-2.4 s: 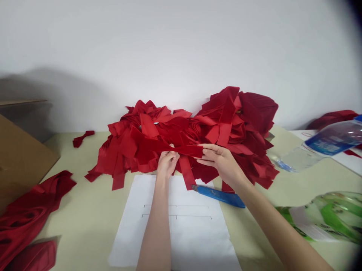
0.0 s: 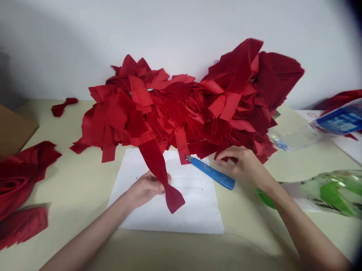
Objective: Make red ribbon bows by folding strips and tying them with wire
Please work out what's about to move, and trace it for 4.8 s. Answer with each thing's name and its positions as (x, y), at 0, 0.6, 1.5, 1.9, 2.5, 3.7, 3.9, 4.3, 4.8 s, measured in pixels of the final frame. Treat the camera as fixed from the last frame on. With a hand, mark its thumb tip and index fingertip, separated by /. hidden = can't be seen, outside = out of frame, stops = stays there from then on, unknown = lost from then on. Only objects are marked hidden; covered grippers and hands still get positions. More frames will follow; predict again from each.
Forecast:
red ribbon bow: (159, 170) (161, 179) (157, 174) (158, 173) (158, 171) (171, 171) stops
thin wire: hidden (210, 156) (193, 178) (185, 179) (174, 179) hidden hidden hidden hidden
left hand: (164, 189)/(160, 187) (164, 196)/(164, 190) (161, 185)/(161, 181) (162, 184)/(163, 179) (163, 179)/(164, 177) (175, 175)/(177, 181) (175, 175)/(174, 181) (175, 177)/(172, 178) (176, 180)/(173, 181)
right hand: (219, 160)/(216, 164) (222, 157)/(219, 159) (208, 179)/(211, 186) (185, 187)/(176, 170) (181, 176)/(177, 182) (177, 172)/(181, 178) (177, 173)/(182, 177) stops

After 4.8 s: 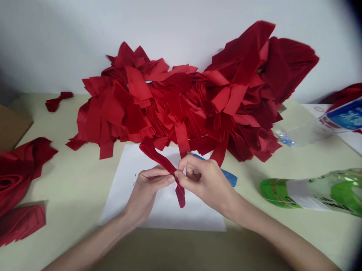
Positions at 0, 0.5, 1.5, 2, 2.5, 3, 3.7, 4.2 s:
red ribbon bow: (171, 169) (172, 170) (172, 171) (173, 171) (171, 176) (170, 179) (181, 224) (173, 186)
thin wire: hidden hidden hidden hidden (177, 176) (177, 176) (182, 226) (176, 186)
left hand: (176, 178)/(173, 179) (179, 184)/(174, 178) (175, 181)/(174, 177) (177, 181)/(174, 178) (170, 175)/(171, 176) (170, 176)/(171, 178) (179, 226)/(183, 208) (173, 186)/(163, 174)
right hand: (179, 173)/(183, 176) (179, 174)/(183, 178) (178, 174)/(182, 178) (177, 174)/(183, 179) (181, 170)/(186, 180) (180, 173)/(189, 178) (181, 202)/(177, 204) (184, 186)/(186, 193)

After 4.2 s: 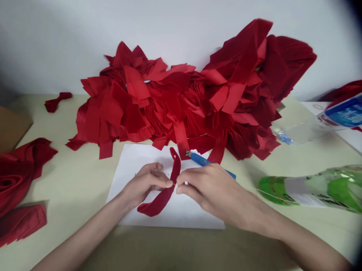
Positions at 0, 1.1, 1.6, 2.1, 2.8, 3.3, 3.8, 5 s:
red ribbon bow: (172, 184) (169, 195) (184, 216) (169, 175) (178, 230) (173, 181) (172, 181) (175, 218)
thin wire: (175, 184) hidden (183, 219) (174, 176) (177, 179) (179, 180) (177, 179) hidden
green plastic bottle: (316, 190) (316, 190) (316, 190) (315, 193) (314, 196) (313, 197) (313, 199) (310, 204)
left hand: (172, 185)/(162, 173) (173, 192)/(167, 178) (179, 221)/(178, 195) (171, 173)/(163, 164) (186, 225)/(181, 204) (173, 181)/(170, 170) (174, 181)/(168, 168) (180, 208)/(178, 193)
right hand: (183, 185)/(185, 192) (178, 186)/(177, 196) (187, 186)/(182, 196) (179, 176)/(182, 184) (182, 198)/(182, 211) (185, 177)/(188, 186) (186, 181)/(185, 187) (183, 195)/(177, 206)

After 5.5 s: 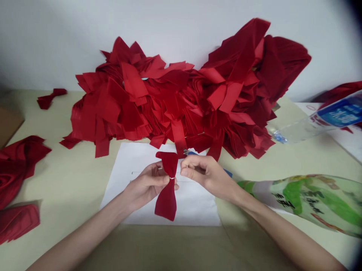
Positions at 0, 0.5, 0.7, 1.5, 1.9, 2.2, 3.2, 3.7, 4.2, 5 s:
red ribbon bow: (171, 181) (174, 184) (177, 175) (164, 173) (160, 169) (158, 169) (158, 173) (153, 167) (164, 167) (172, 179)
blue utility knife: (225, 172) (225, 172) (225, 172) (225, 172) (197, 161) (201, 167) (195, 177) (199, 177) (193, 164) (222, 177)
thin wire: (174, 176) (176, 182) (176, 174) hidden hidden hidden (164, 169) (165, 165) (165, 160) (173, 170)
green plastic bottle: (303, 201) (303, 200) (292, 184) stops
left hand: (173, 179)/(175, 173) (176, 182)/(177, 178) (175, 173)/(174, 173) (168, 167)/(169, 175) (163, 162)/(165, 170) (162, 160)/(163, 168) (165, 166)/(164, 174) (161, 163)/(160, 168) (163, 158)/(165, 166) (173, 171)/(176, 175)
right hand: (180, 170)/(184, 176) (176, 181)/(173, 187) (178, 173)/(179, 177) (191, 157)/(191, 147) (192, 161)/(191, 152) (194, 171)/(194, 157) (180, 178)/(176, 168) (188, 174)/(188, 165) (192, 165)/(191, 157) (178, 168)/(176, 172)

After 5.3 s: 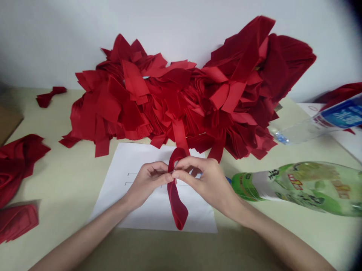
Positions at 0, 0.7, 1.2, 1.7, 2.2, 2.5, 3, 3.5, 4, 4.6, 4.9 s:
red ribbon bow: (172, 182) (173, 175) (174, 172) (173, 170) (173, 170) (173, 175) (174, 180) (165, 180) (163, 178) (160, 181) (154, 177)
thin wire: (174, 171) (174, 169) (173, 169) (172, 168) (173, 168) (174, 172) (175, 180) (166, 180) (164, 178) (160, 181) (154, 177)
left hand: (174, 174)/(171, 179) (174, 172)/(174, 174) (173, 168)/(175, 178) (172, 167)/(176, 173) (172, 170)/(172, 175) (173, 171)/(170, 172) (177, 189)/(169, 177) (143, 178)/(140, 178) (138, 175)/(139, 172) (131, 177)/(132, 173) (128, 175)/(125, 170)
right hand: (174, 172)/(175, 173) (177, 166)/(175, 171) (177, 164)/(179, 171) (176, 170)/(173, 170) (176, 167)/(175, 172) (172, 175)/(166, 179) (184, 179)/(173, 168) (184, 181)/(191, 182) (188, 176)/(191, 176) (192, 179)/(192, 174) (198, 180)/(200, 176)

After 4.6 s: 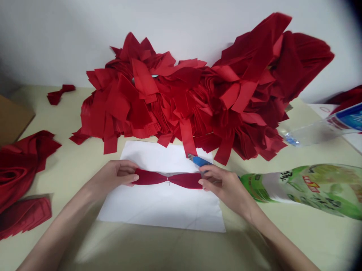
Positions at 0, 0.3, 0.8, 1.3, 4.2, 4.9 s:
left hand: (140, 175)/(141, 171) (136, 173)/(133, 168) (141, 177)/(141, 172) (139, 178)/(138, 173) unknown
right hand: (200, 179)/(200, 173) (206, 180)/(208, 176) (204, 178)/(207, 181) (203, 179)/(207, 182) unknown

